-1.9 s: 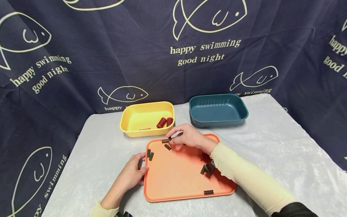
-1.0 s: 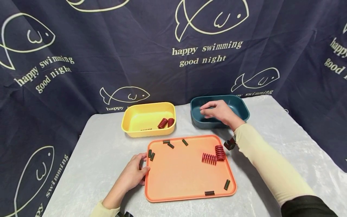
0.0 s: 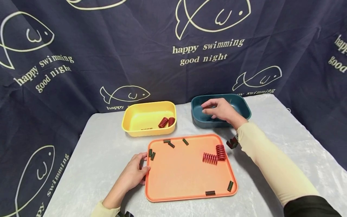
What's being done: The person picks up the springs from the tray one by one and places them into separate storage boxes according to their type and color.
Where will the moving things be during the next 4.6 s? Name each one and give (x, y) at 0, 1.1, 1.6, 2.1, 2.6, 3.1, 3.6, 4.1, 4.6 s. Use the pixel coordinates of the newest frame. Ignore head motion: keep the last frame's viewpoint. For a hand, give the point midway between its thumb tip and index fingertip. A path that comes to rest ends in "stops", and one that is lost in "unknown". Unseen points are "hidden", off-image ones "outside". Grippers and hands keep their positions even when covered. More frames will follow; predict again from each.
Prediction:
small dark green spring: (167, 141) (167, 141) (165, 143) (166, 138) (167, 120) (170, 108) (187, 101) (203, 113) (203, 115)
right hand: (205, 110) (171, 140) (169, 144) (170, 138) (172, 121) (174, 109) (192, 102) (207, 112) (202, 109)

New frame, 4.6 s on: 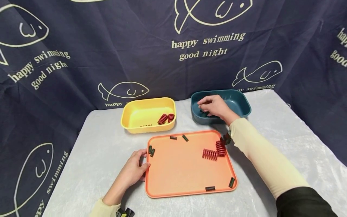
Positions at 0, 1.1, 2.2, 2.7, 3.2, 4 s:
small dark green spring: (173, 137) (173, 137) (172, 136) (181, 118) (206, 106) (213, 110)
right hand: (202, 106) (178, 134) (175, 137) (185, 118) (209, 106) (217, 108)

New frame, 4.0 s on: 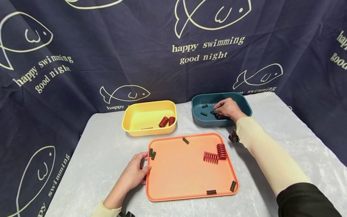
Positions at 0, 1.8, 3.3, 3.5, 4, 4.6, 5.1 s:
small dark green spring: (186, 141) (185, 138) (203, 110) (210, 108) (219, 109) (220, 109) hidden
right hand: (218, 110) (188, 139) (206, 111) (214, 107) (223, 109) (222, 107) (216, 104)

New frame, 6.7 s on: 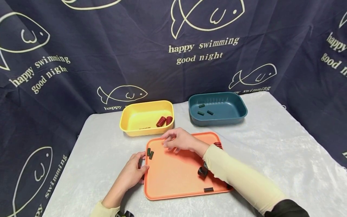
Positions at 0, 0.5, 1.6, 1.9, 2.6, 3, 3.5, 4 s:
small dark green spring: (151, 155) (151, 155) (155, 147) (163, 139) (190, 109) (206, 106) (215, 112) (215, 113)
right hand: (165, 143) (153, 151) (156, 148) (165, 138) (193, 108) (210, 105) (218, 108) (214, 106)

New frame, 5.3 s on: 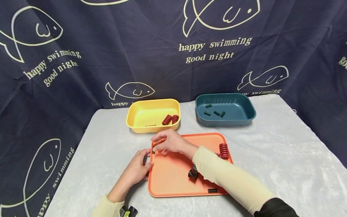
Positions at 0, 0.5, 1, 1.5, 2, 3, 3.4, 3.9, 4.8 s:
small dark green spring: (153, 151) (154, 147) (155, 144) (161, 134) (183, 112) (216, 110) hidden hidden hidden
right hand: (155, 146) (155, 150) (156, 147) (163, 134) (187, 111) (219, 106) (216, 104) (213, 117) (223, 139)

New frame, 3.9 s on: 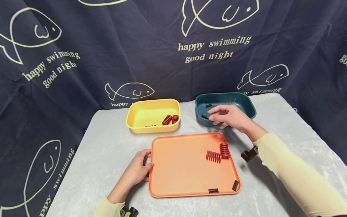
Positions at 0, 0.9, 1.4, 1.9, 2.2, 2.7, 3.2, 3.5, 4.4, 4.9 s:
large red spring: (224, 151) (224, 151) (224, 149) (224, 149) (222, 142) (206, 126) (183, 114) (168, 111) (151, 121) (150, 122)
right hand: (213, 116) (224, 139) (227, 146) (224, 150) (223, 142) (209, 125) (184, 112) (169, 110) (152, 119) (159, 117)

